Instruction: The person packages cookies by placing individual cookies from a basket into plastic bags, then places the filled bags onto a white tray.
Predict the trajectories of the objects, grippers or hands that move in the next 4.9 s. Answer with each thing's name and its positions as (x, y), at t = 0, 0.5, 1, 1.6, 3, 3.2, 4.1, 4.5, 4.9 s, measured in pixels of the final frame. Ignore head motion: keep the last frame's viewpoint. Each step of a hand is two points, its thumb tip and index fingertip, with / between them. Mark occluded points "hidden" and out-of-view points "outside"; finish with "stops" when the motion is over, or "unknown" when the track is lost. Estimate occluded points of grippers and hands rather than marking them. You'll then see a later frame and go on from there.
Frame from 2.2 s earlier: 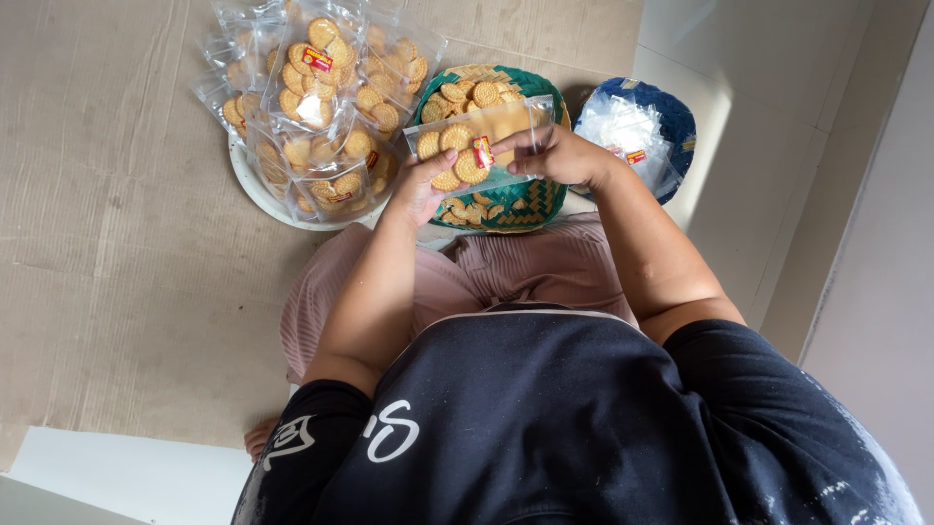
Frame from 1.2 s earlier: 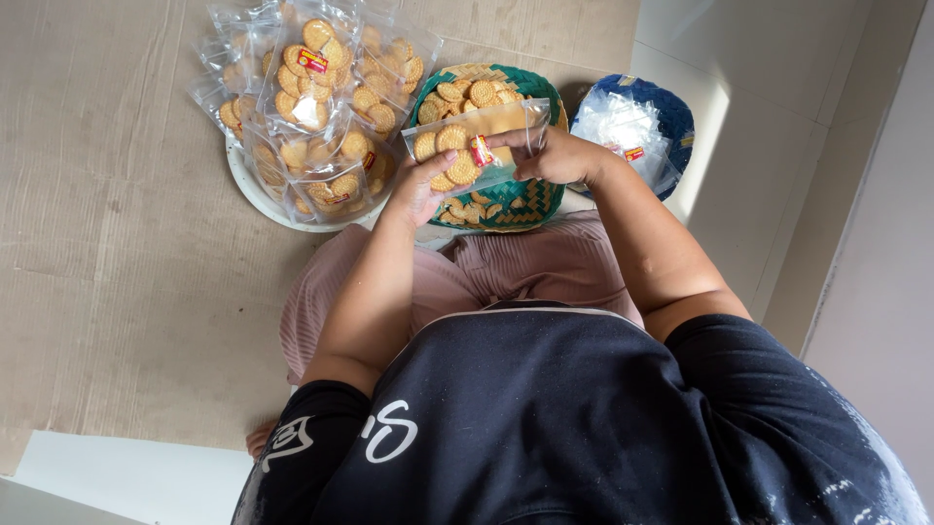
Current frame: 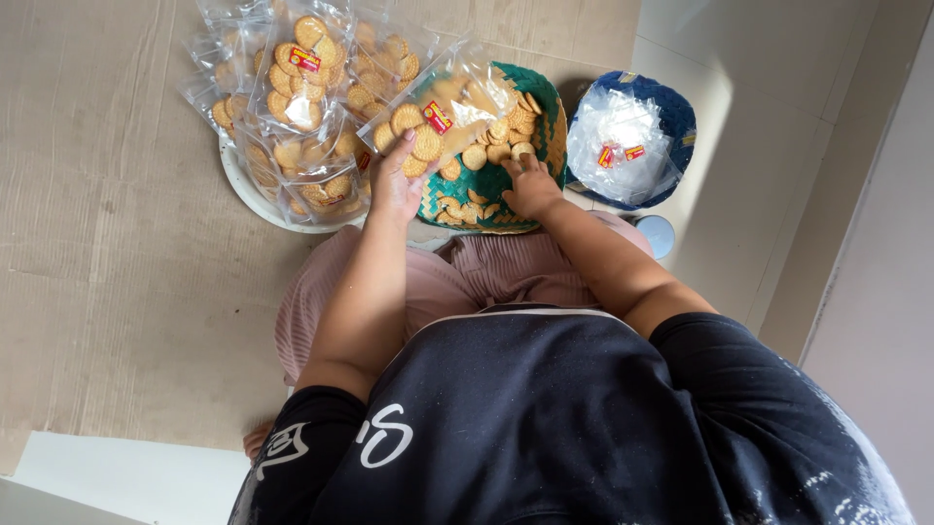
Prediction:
clear plastic cookie bag with red label: (438, 114) (441, 117) (444, 118) (455, 126) (470, 146) (469, 152) (477, 153) (476, 142) (436, 105)
round golden cookie: (521, 152) (509, 171) (505, 181) (546, 107) (517, 148) (508, 154) (472, 142) (471, 133) (424, 102)
left hand: (412, 131)/(409, 129) (417, 134)/(410, 132) (420, 135)/(413, 134) (428, 139)/(422, 136) (441, 152)/(436, 144) (443, 154)/(438, 145) (457, 156)/(451, 144) (452, 151)/(448, 139) (413, 124)/(411, 121)
right hand: (503, 193)/(506, 162) (507, 190)/(517, 155) (508, 198)/(506, 179) (564, 105)/(564, 98) (537, 139)/(540, 125) (535, 165)/(531, 151) (510, 163)/(494, 145) (509, 144)/(497, 122) (539, 113)/(531, 113)

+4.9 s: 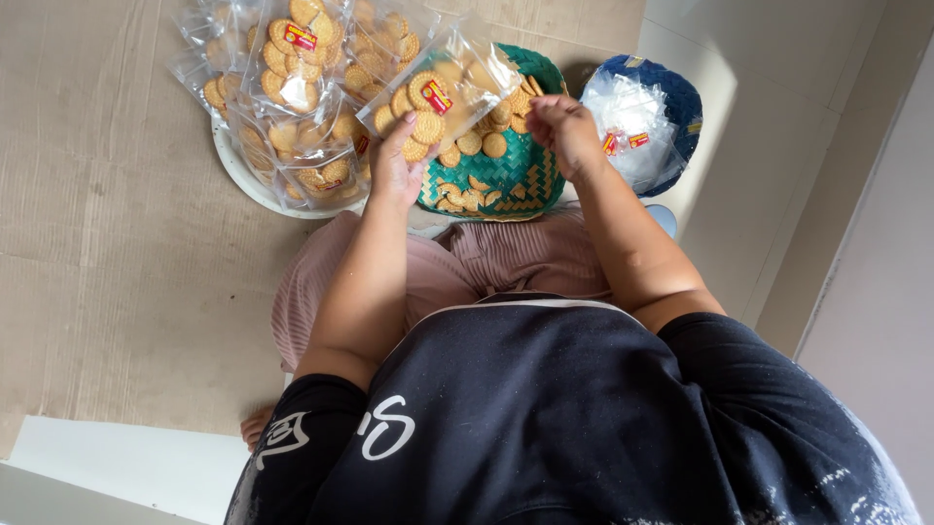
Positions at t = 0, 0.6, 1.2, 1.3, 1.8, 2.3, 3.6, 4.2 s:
clear plastic cookie bag with red label: (436, 95) (446, 97) (447, 99) (447, 99) (447, 101) (463, 113) (477, 135) (475, 139)
round golden cookie: (425, 92) (434, 93) (435, 95) (435, 95) (438, 96) (454, 109) (471, 127) (450, 129)
round golden cookie: (495, 144) (497, 148) (505, 148) (508, 149) (541, 101) (561, 78) (519, 136) (504, 149)
left hand: (413, 115)/(410, 111) (422, 116)/(415, 116) (422, 120)/(415, 119) (421, 120)/(414, 119) (423, 122)/(418, 120) (437, 136)/(439, 128) (457, 145)/(442, 121) (461, 143)/(403, 95)
right hand: (541, 104)/(532, 104) (490, 186)/(483, 156) (500, 169)/(501, 142) (506, 161)/(511, 141) (552, 106)/(557, 94) (571, 88)/(572, 71) (514, 150)/(507, 125) (507, 150)/(501, 140)

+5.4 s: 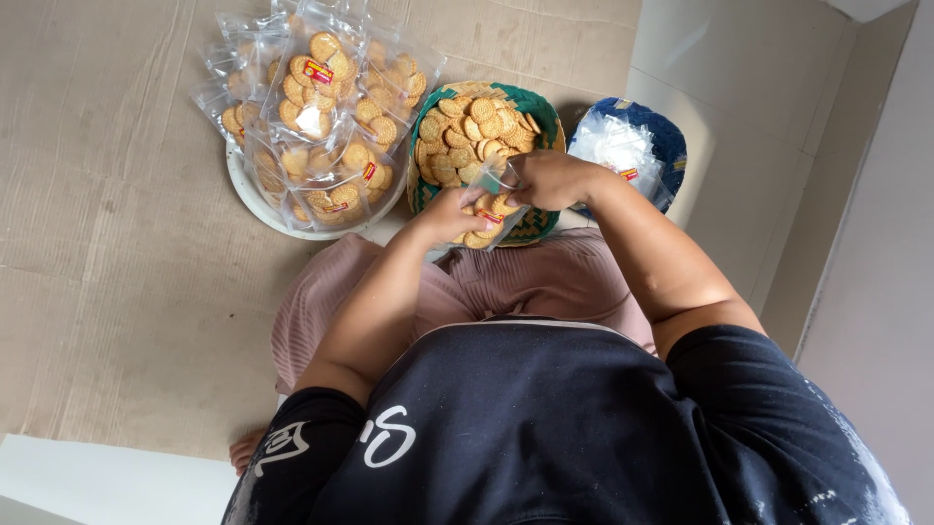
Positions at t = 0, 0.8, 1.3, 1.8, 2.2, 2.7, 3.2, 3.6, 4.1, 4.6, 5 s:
clear plastic cookie bag with red label: (489, 209) (476, 185) (479, 181) (478, 178) (475, 182) (479, 185) (440, 147) (400, 132) (437, 149) (455, 155) (456, 165)
round golden cookie: (505, 204) (496, 185) (496, 175) (491, 173) (491, 176) (497, 191) (455, 143) hidden hidden hidden hidden
left hand: (492, 231)/(495, 201) (475, 206)/(481, 179) (472, 209)/(480, 168) (483, 205)/(480, 171) (481, 206)/(480, 171) (481, 201)/(486, 179) (441, 158)/(437, 132) (391, 136)/(393, 119) (443, 159)/(430, 138) (461, 167)/(452, 144) (461, 178)/(455, 153)
right hand: (504, 204)/(518, 200) (491, 179)/(501, 168) (489, 167)/(494, 152) (491, 177)/(480, 169) (489, 175)/(488, 167) (499, 183)/(504, 165) (504, 107)/(485, 88) (492, 173)/(490, 168) (446, 179)/(445, 157) (470, 198)/(467, 189) (514, 170)/(515, 160)

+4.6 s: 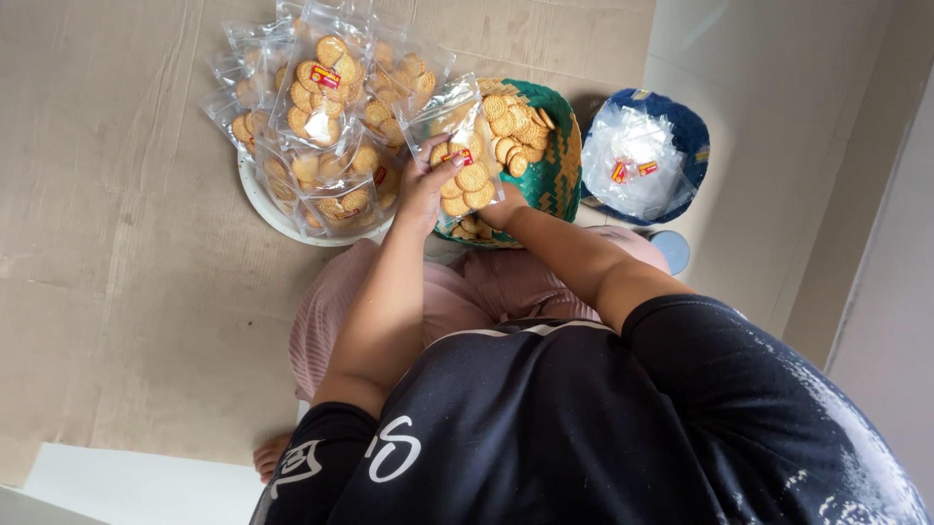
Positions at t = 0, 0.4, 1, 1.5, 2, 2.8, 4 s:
clear plastic cookie bag with red label: (455, 150) (457, 160) (476, 184) (470, 185) (416, 138) (444, 156) (468, 185)
round golden cookie: hidden (521, 157) (515, 109) (510, 104) (508, 167) hidden hidden
left hand: (462, 162)/(452, 139) (462, 174)/(455, 148) (474, 200)/(479, 173) (471, 200)/(475, 173) (428, 149)/(416, 121) (456, 168)/(444, 142) (477, 195)/(474, 175)
right hand: (473, 193)/(470, 183) (516, 163)/(518, 153) (525, 113)/(527, 97) (517, 109)/(518, 98) (505, 171)/(510, 166) (478, 201)/(484, 196) (484, 164)/(491, 138)

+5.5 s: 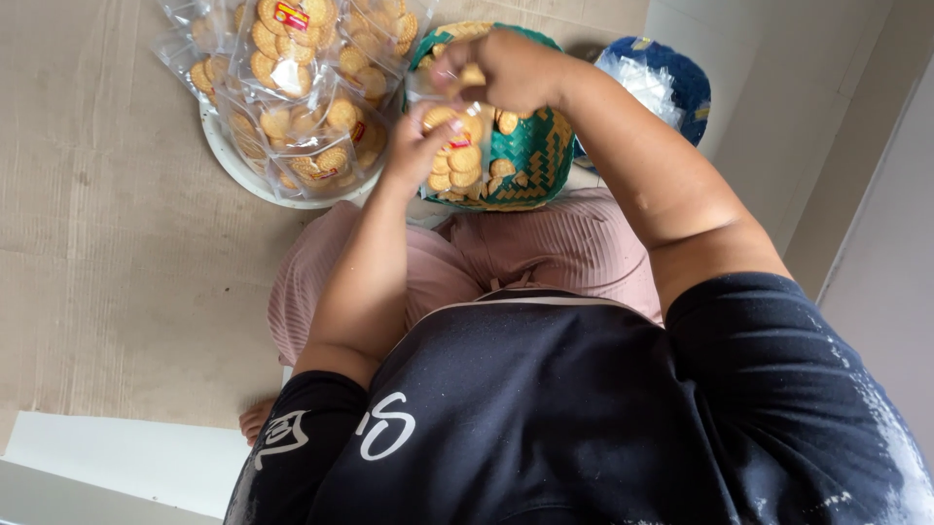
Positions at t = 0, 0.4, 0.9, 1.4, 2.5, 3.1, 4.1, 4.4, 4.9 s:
clear plastic cookie bag with red label: (452, 134) (422, 105) (435, 115) (457, 137) (457, 141) (461, 142) (459, 151) (456, 156) (470, 149)
round golden cookie: (471, 74) (482, 66) (495, 55) (507, 43) (493, 64) (485, 59) (480, 109) (477, 125) (497, 110)
left hand: (454, 127)/(454, 109) (391, 86)/(407, 75) (445, 108)/(427, 85) (469, 143)/(469, 119) (466, 146)/(467, 121) (466, 152)/(469, 125) (463, 155)/(464, 130) (464, 163)/(467, 135) (460, 153)/(453, 107)
right hand: (470, 98)/(442, 80) (499, 130)/(496, 129) (489, 175)/(497, 162) (510, 48)/(520, 21) (495, 65)/(490, 47) (484, 72)/(486, 43) (498, 114)/(483, 110) (489, 124)/(480, 131) (495, 131)/(499, 132)

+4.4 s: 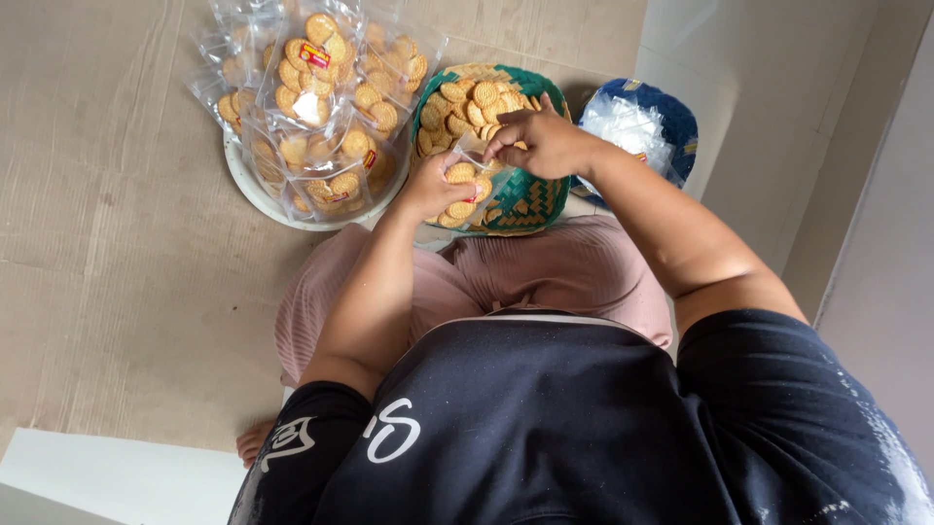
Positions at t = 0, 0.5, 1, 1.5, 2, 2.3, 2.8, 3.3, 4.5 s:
clear plastic cookie bag with red label: (467, 184) (480, 178) (501, 147) (493, 146) (485, 128) (477, 122) (476, 157) (453, 174) (457, 152)
round golden cookie: (489, 156) (508, 142) hidden hidden hidden hidden (481, 87) hidden hidden
left hand: (475, 190)/(478, 165) (470, 181)/(466, 139) (295, 237)/(299, 251) (240, 358)/(240, 364) (214, 507)/(220, 486) (267, 410)/(279, 393) (476, 159)/(464, 123) (475, 189)/(466, 166) (463, 118)/(459, 117)
right hand: (500, 156)/(492, 161) (504, 162)/(509, 163) (538, 128)/(540, 139) (531, 123)/(531, 136) (526, 110)/(527, 123) (518, 106)/(518, 120) (481, 118)/(504, 121) (473, 146)/(487, 148) (463, 109)/(472, 108)

